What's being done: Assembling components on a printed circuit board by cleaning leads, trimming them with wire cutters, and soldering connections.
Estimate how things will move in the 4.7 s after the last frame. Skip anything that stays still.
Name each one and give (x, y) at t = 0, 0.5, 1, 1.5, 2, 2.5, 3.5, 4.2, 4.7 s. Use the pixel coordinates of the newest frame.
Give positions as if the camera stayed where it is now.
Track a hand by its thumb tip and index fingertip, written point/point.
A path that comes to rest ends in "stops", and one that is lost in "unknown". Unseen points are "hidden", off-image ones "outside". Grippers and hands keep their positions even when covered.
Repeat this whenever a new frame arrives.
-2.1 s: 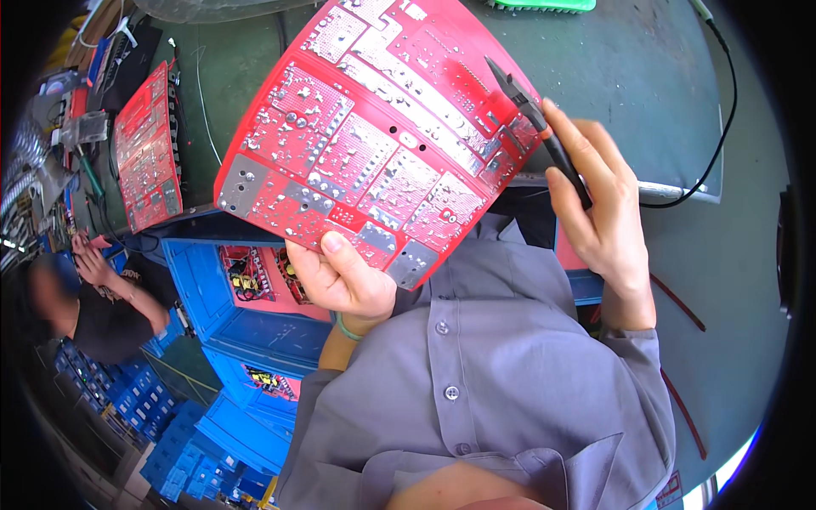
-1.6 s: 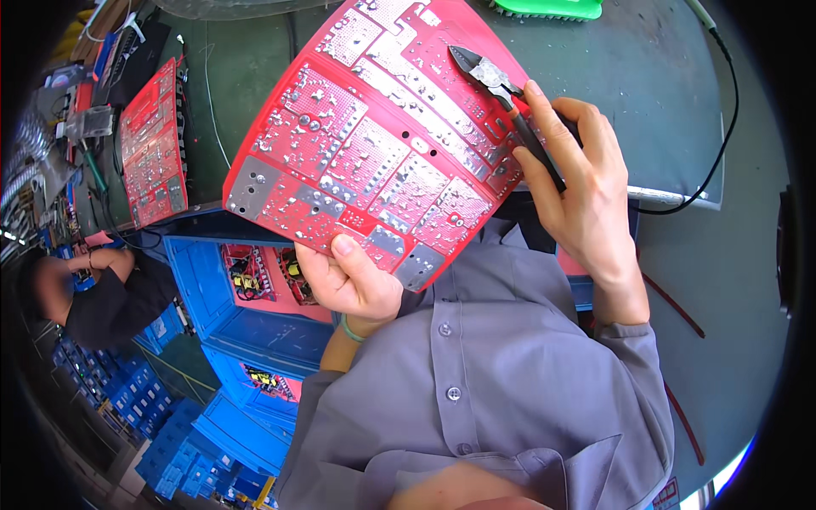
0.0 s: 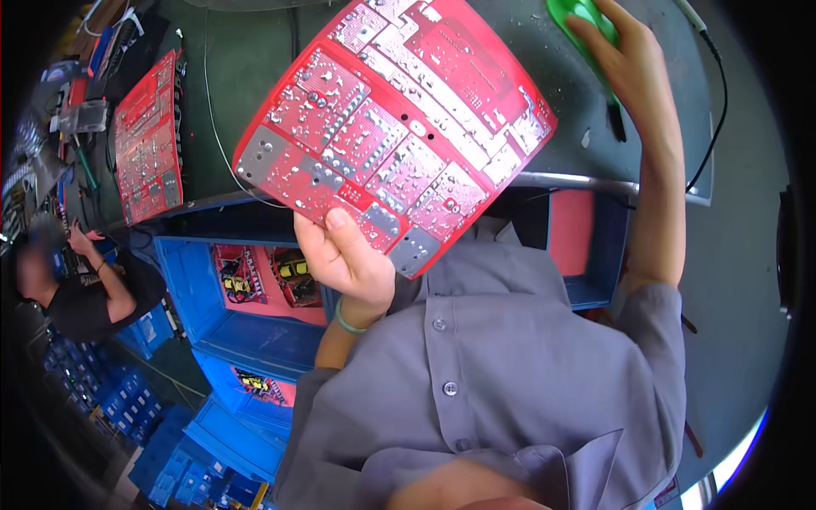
red printed circuit board: (398, 133) (400, 130) (397, 123) (120, 214) (115, 164) stops
red printed circuit board: (259, 386) (259, 386) (259, 386) (259, 386) (259, 386) (254, 387) (238, 388) (210, 401) (418, 118)
green scrub brush: (583, 22) (618, 41) (576, 35) (583, 49) stops
left hand: (330, 209)/(313, 167) (322, 200)/(309, 161) (325, 177)/(312, 141) (115, 299)/(107, 276) (160, 255)/(157, 229) (252, 396)/(253, 393) (243, 385)/(255, 386) (236, 438)/(216, 426) (300, 185)/(336, 115)
right hand: (558, 41)/(562, 7) (589, 52)/(601, 10) (583, 58)/(589, 11) (585, 84)/(586, 40) (501, 102)/(488, 64) (360, 187)/(322, 176) (378, 211)/(338, 203) (438, 271)/(404, 263) (553, 206)/(565, 154)

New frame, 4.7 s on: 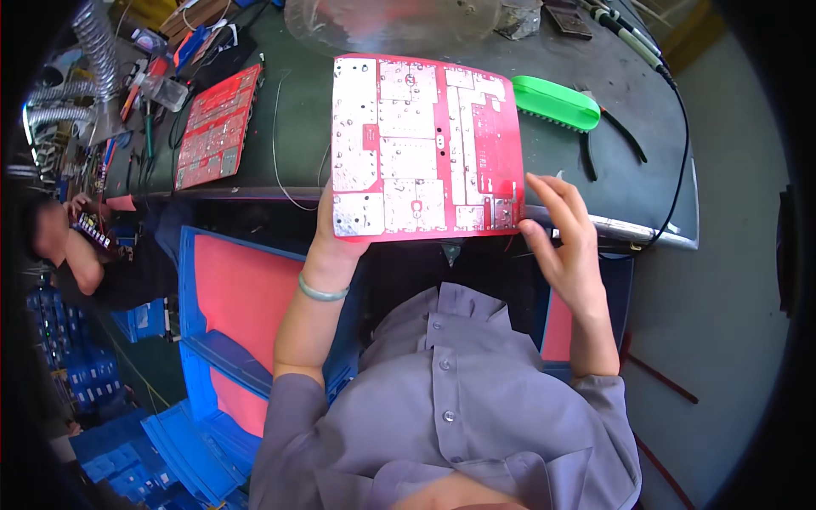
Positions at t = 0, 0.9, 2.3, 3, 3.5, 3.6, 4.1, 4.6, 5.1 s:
red printed circuit board: (427, 147) (422, 172) (412, 170) stops
black-handled wire cutters: (604, 134) (604, 134) (528, 167) (529, 159) (562, 143) (558, 154) (531, 167) (534, 166) (547, 165)
left hand: (339, 170)/(374, 137) (344, 182)/(350, 164) (351, 202)/(340, 171) unknown
right hand: (526, 219)/(532, 173) (594, 161)/(622, 123) (561, 204)/(544, 144) (566, 185)/(545, 137) (573, 186)/(566, 133) (577, 189)/(566, 136) (567, 193)/(542, 147) (574, 183)/(548, 143) (580, 188)/(555, 143)

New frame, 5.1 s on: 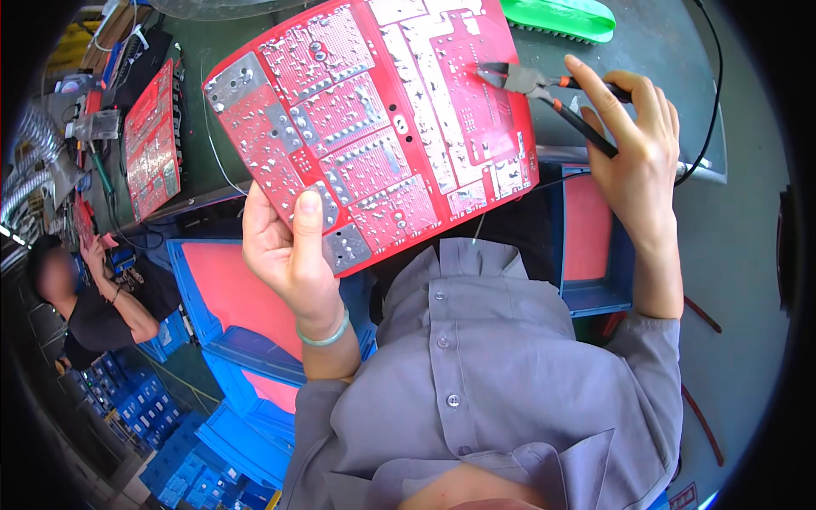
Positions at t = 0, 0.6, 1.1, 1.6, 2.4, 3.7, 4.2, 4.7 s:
red printed circuit board: (383, 125) (383, 128) (384, 128) (384, 129) (372, 142) stops
black-handled wire cutters: (561, 93) (550, 144) (543, 148) (541, 144) (570, 190) (578, 167) (585, 163) (592, 146)
left hand: (305, 191)/(285, 156) (304, 180)/(296, 146) (307, 179)/(299, 148) (299, 179)/(297, 151) (317, 211)/(304, 183) (309, 211)/(295, 180) (314, 209)/(296, 181) (314, 206)/(295, 173)
right hand: (603, 118)/(570, 63) (597, 168)/(560, 116) (606, 165)/(551, 116) (601, 161)/(555, 116) (585, 234)/(589, 175) (616, 201)/(586, 150) (624, 200)/(593, 142) (635, 173)/(591, 122)

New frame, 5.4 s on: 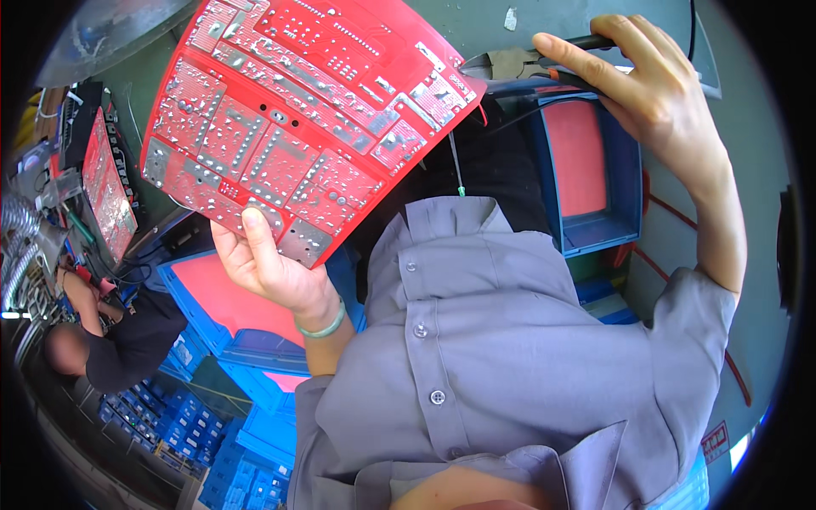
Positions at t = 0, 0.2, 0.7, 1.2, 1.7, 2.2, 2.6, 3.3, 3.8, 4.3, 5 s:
red printed circuit board: (288, 124) (288, 122) (293, 121) (294, 123) (293, 124) (294, 124) (296, 131) (309, 121) (314, 100) stops
black-handled wire cutters: (553, 64) (552, 73) (554, 76) (554, 65) (563, 93) (552, 126) (567, 118) (486, 205) (483, 198) (547, 95) (505, 117)
left hand: (244, 211)/(225, 185) (248, 211)/(232, 187) (250, 211)/(233, 188) (252, 212)/(231, 187) (249, 212)/(232, 187) (250, 212)/(236, 188) (247, 204)/(228, 177) (236, 161)/(230, 129) (221, 134)/(225, 104) (170, 183)/(170, 156) outside
right hand: (589, 85)/(545, 39) (598, 91)/(547, 51) (606, 97)/(554, 45) (607, 85)/(541, 35) (587, 137)/(567, 73) (584, 157)/(556, 104) (590, 150)/(569, 99) (532, 198)/(477, 166) (533, 214)/(475, 161) (572, 145)/(547, 61) (566, 144)/(497, 75)

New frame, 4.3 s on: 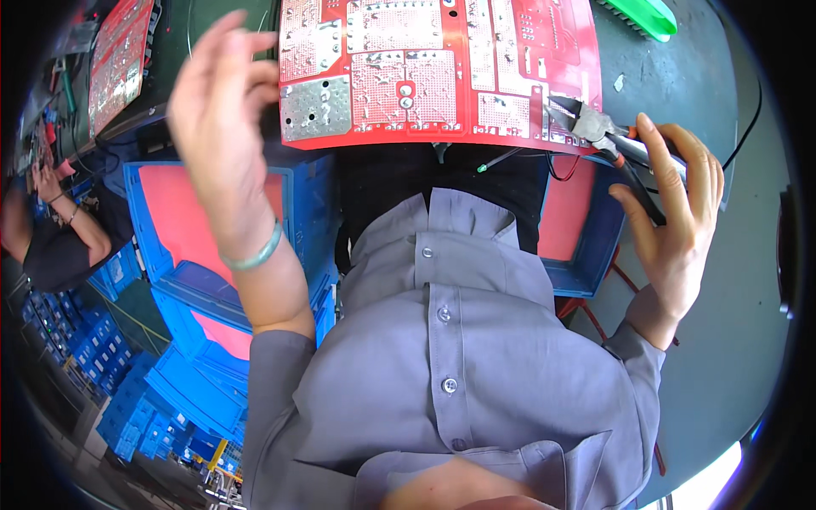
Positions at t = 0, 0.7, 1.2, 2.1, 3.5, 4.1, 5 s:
red printed circuit board: (440, 45) (440, 45) (440, 45) (440, 45) (440, 45) (440, 45) (434, 26)
black-handled wire cutters: (622, 145) (590, 146) (584, 144) (568, 140) (545, 135) (512, 140) (483, 118)
left hand: (215, 50)/(224, 24) outside outside outside outside (391, 205)/(358, 166) (369, 145)/(389, 132)
right hand: (620, 191)/(639, 123) (620, 189)/(608, 114) (615, 174)/(602, 109) (607, 165)/(586, 108) (582, 172)/(558, 99) (566, 164)/(534, 102) (537, 159)/(485, 77)

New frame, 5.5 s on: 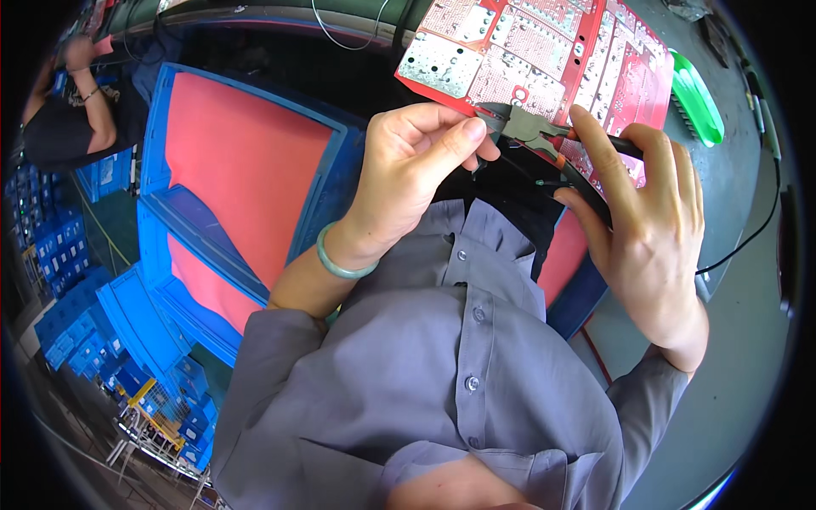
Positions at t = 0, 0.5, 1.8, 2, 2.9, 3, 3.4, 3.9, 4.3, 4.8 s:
red printed circuit board: (558, 61) (556, 58) (557, 64) (553, 64) (541, 68) (542, 65) (544, 66) (541, 68) (546, 59) (552, 59)
black-handled wire cutters: (564, 145) (544, 136) (568, 148) (565, 147) (587, 162) (581, 153) (575, 156) (666, 108) (643, 176) (645, 184)
left hand: (477, 125)/(491, 128) (474, 124)/(489, 127) (475, 126)/(491, 124) (472, 127)/(488, 125) (475, 123)/(484, 123) (476, 121)/(484, 122) (479, 121)/(483, 125) (468, 117)/(471, 118) (392, 20)/(416, 27) (445, 45)/(451, 20)
right hand: (590, 193)/(584, 114) (576, 182)/(562, 104) (599, 196)/(587, 122) (600, 188)/(587, 119) (602, 207)/(605, 131) (599, 203)/(598, 126) (598, 202)/(593, 129) (655, 144)/(672, 87) (630, 210)/(662, 153) (625, 215)/(657, 154)

